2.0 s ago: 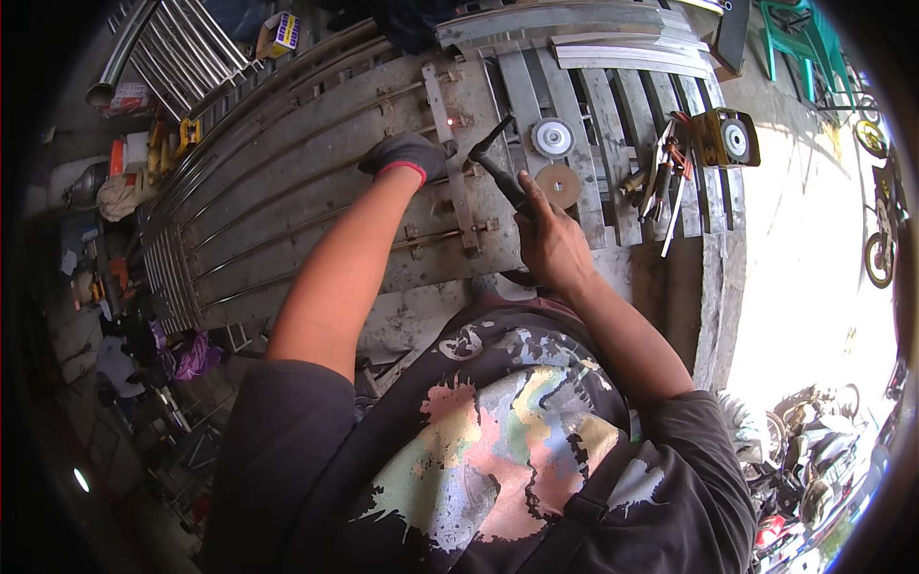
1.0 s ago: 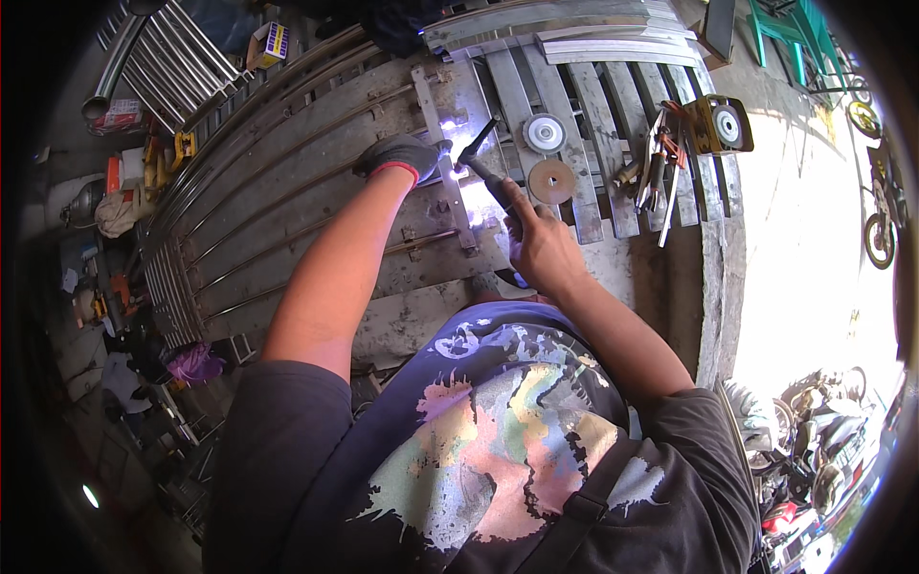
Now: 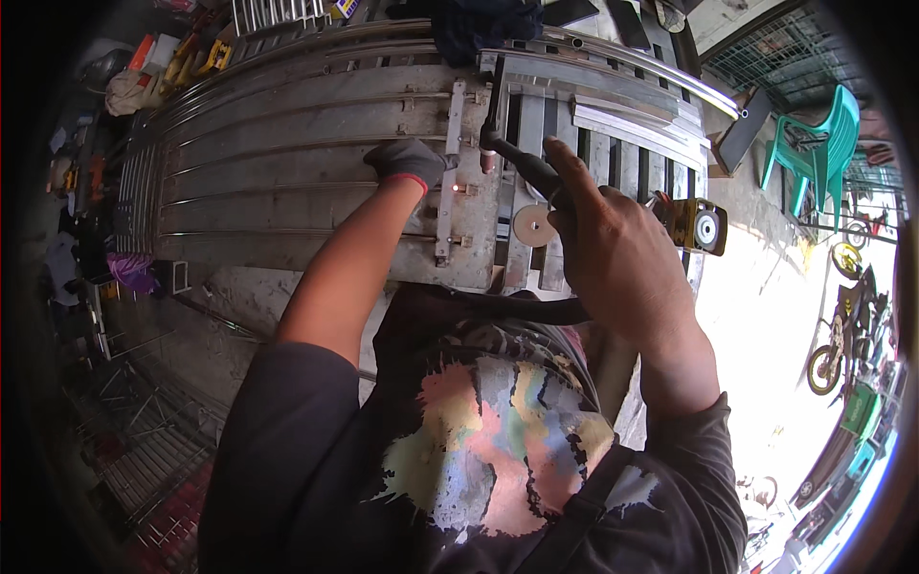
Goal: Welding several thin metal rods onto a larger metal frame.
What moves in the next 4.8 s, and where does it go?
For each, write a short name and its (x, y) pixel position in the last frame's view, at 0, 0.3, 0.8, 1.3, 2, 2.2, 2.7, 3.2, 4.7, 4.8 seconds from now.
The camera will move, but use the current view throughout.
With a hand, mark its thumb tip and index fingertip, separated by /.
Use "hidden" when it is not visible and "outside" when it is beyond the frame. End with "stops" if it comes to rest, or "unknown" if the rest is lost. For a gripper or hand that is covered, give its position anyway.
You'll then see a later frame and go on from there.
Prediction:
black TIG welding torch: (528, 166) (442, 123) (431, 120) (436, 124) (432, 129) (432, 130) (423, 138) (434, 177) (440, 184) (436, 185)
left hand: (452, 158)/(406, 156) (444, 153)/(406, 156) (417, 151)/(412, 133) (448, 147)/(429, 149) (441, 147)/(432, 151) (453, 148)/(444, 150) (442, 162)/(414, 157) (477, 235)/(461, 200) stops
right hand: (566, 216)/(557, 147) (495, 141)/(479, 105) (476, 122)/(455, 97) (480, 124)/(462, 104) (475, 135)/(462, 112) (474, 139)/(463, 112) (485, 146)/(441, 112) (483, 180)/(459, 156) (489, 199)/(464, 166) (483, 199)/(459, 167)

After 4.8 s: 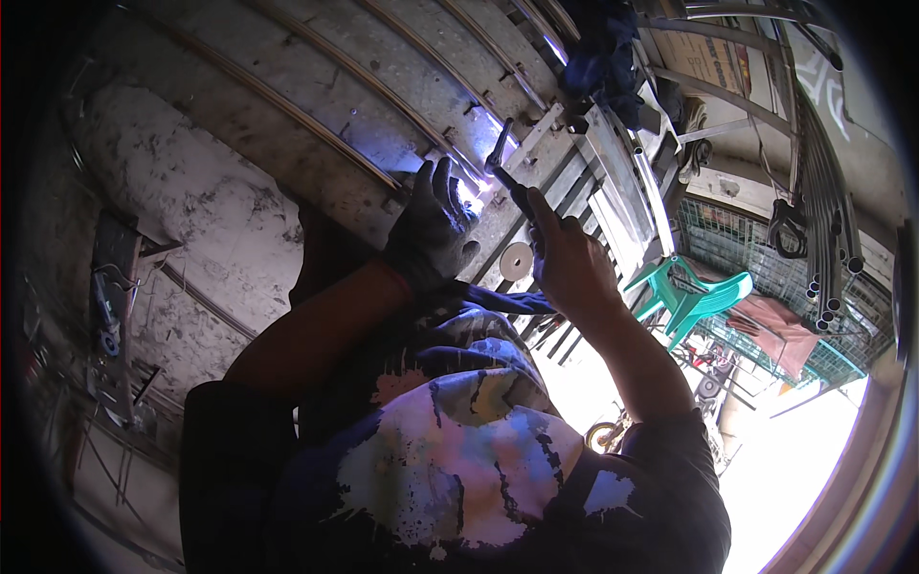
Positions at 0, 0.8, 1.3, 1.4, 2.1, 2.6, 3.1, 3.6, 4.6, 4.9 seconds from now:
black TIG welding torch: (517, 194) (595, 294) (562, 273) (564, 271) (542, 285) stops
welded frame of four steel rods: (356, 46) (356, 46) (356, 46) (356, 46) (356, 46) (356, 46) (356, 46) (356, 46) outside (315, 3)
left hand: (472, 241)/(469, 195) (310, 262)/(307, 223) (242, 329)/(226, 301) (250, 316)/(236, 292) (218, 344)/(214, 342) (206, 361)/(203, 349) (128, 245)/(129, 243) (116, 155)/(104, 122) (172, 50)/(185, 29) (173, 45)/(169, 30)
right hand: (536, 233)/(536, 189) (562, 312)/(612, 295) (517, 284)/(560, 264) (523, 284)/(561, 269) (458, 249)/(484, 218) (357, 239)/(370, 214) (325, 178)/(346, 108) (322, 193)/(339, 96) (311, 144)/(330, 145) (314, 138)/(333, 136)

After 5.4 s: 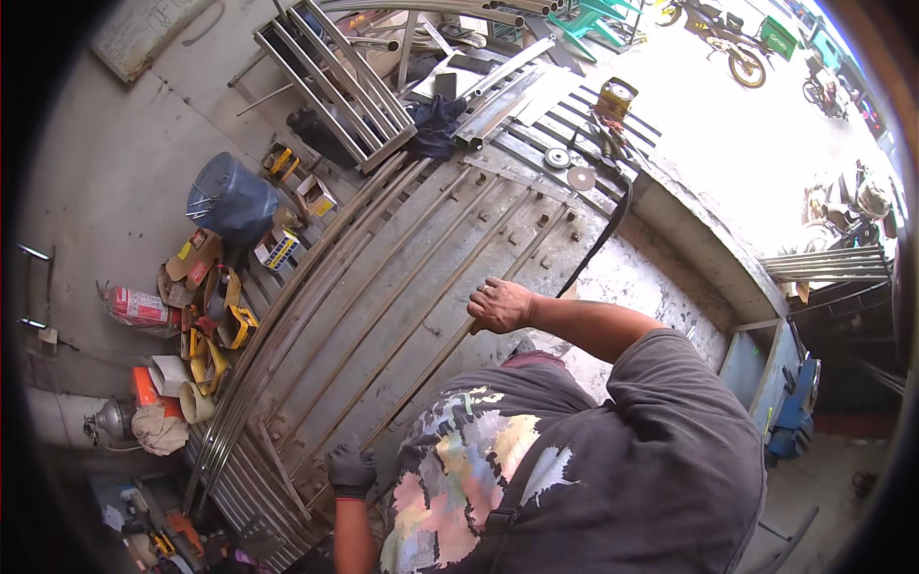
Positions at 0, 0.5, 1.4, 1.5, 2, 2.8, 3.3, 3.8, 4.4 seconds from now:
welded frame of four steel rods: (405, 319) (365, 297) (619, 344) (665, 348) (775, 336) (786, 296) (801, 305) (753, 276) (755, 301)
left hand: (371, 450)/(358, 452) (218, 417)/(224, 441) (428, 435)/(398, 481) (625, 402)/(552, 468) (843, 255)/(835, 279) (848, 244)/(846, 239) (790, 240)/(783, 233) (758, 240)/(749, 241) (763, 263)/(757, 261)
right hand: (478, 324)/(479, 311) (380, 248)/(391, 236) (744, 345)/(755, 355) (779, 339)/(784, 356) (846, 366)/(851, 378) (778, 397)/(772, 384) (822, 349)/(816, 339) (789, 291)/(781, 302) (792, 312)/(786, 319)

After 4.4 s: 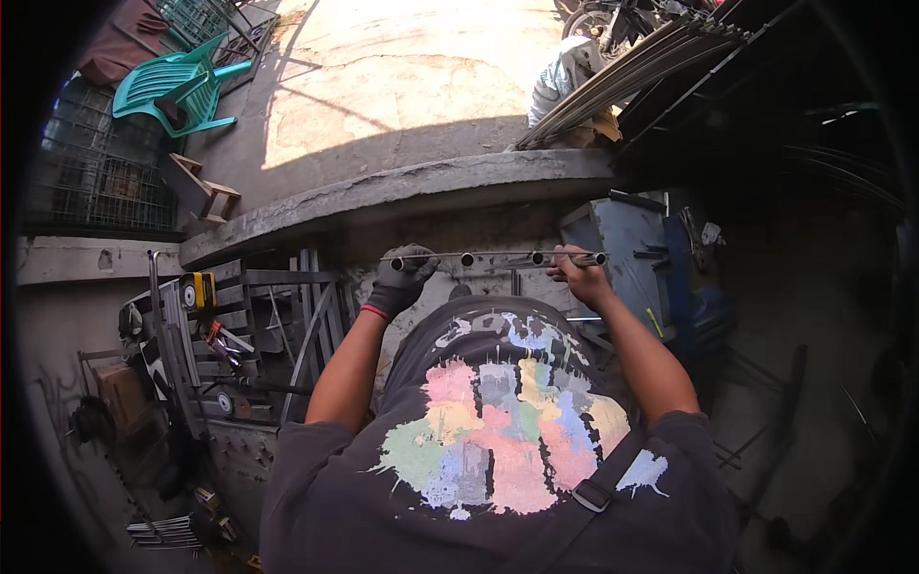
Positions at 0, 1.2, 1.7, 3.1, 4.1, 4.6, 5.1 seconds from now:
welded frame of four steel rods: (498, 264) (494, 284) (465, 262) (513, 90) outside (548, 1) (620, 45)
left hand: (436, 262)/(431, 261) (427, 286)/(427, 279) (401, 265)/(393, 261) (412, 176)/(400, 131) unknown
right hand: (556, 251)/(553, 264) (539, 246)/(542, 262) (517, 242)/(529, 257) (714, 35)/(711, 126) unknown

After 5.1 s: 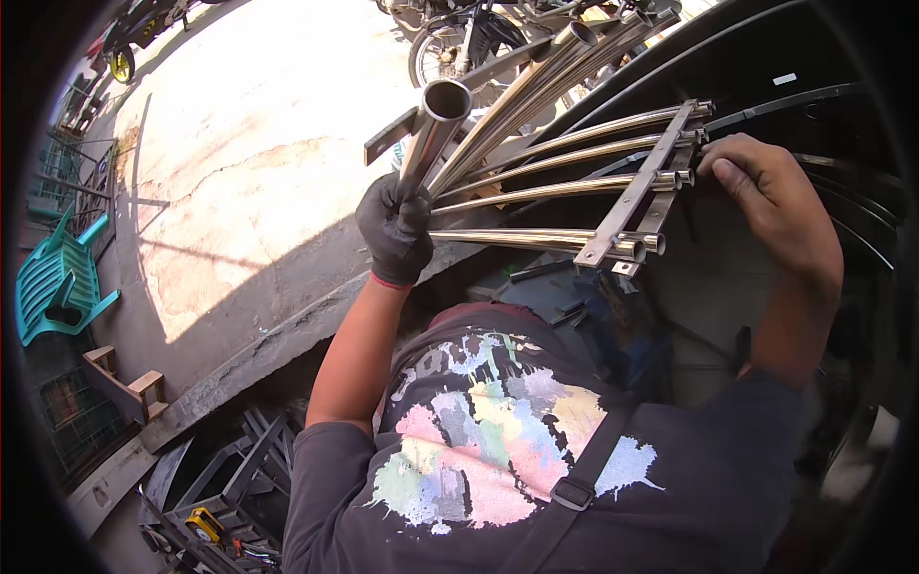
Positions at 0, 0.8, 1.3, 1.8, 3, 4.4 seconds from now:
welded frame of four steel rods: (481, 126) (389, 470) stops
left hand: (410, 195)/(421, 200) (469, 241)/(457, 193) (407, 360)/(361, 350) (455, 521)/(446, 523) outside unknown
right hand: (714, 169)/(711, 168) (530, 324)/(539, 311) (489, 260)/(485, 241) (395, 349)/(391, 349) outside outside

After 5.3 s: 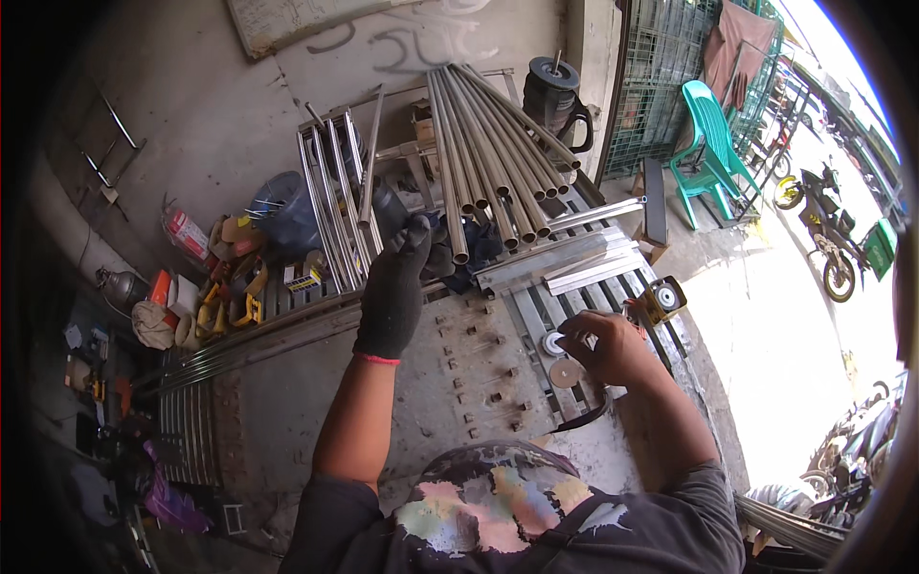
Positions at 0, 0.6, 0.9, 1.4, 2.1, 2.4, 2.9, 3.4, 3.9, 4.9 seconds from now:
bunch of loose steel tubes: (482, 175) (482, 175) (482, 173) (471, 178) (470, 177) (468, 178) (477, 178) (478, 180) (480, 199) (487, 320)
left hand: (420, 229)/(419, 216) (451, 198)/(478, 199) (457, 206)/(481, 213) (457, 219)/(475, 220) (447, 217)/(460, 215) (443, 214)/(463, 215) (455, 215)/(485, 196) (464, 222)/(488, 205) (479, 260)/(511, 238) (513, 480)/(521, 478)
right hand: (565, 344)/(567, 335) (528, 210)/(515, 231) (514, 204)/(494, 217) (499, 217)/(485, 224) (493, 193)/(542, 185) (489, 171)/(520, 166) (543, 191)/(550, 250) (511, 235)/(511, 240) (530, 309)/(531, 301) (519, 507)/(515, 473)

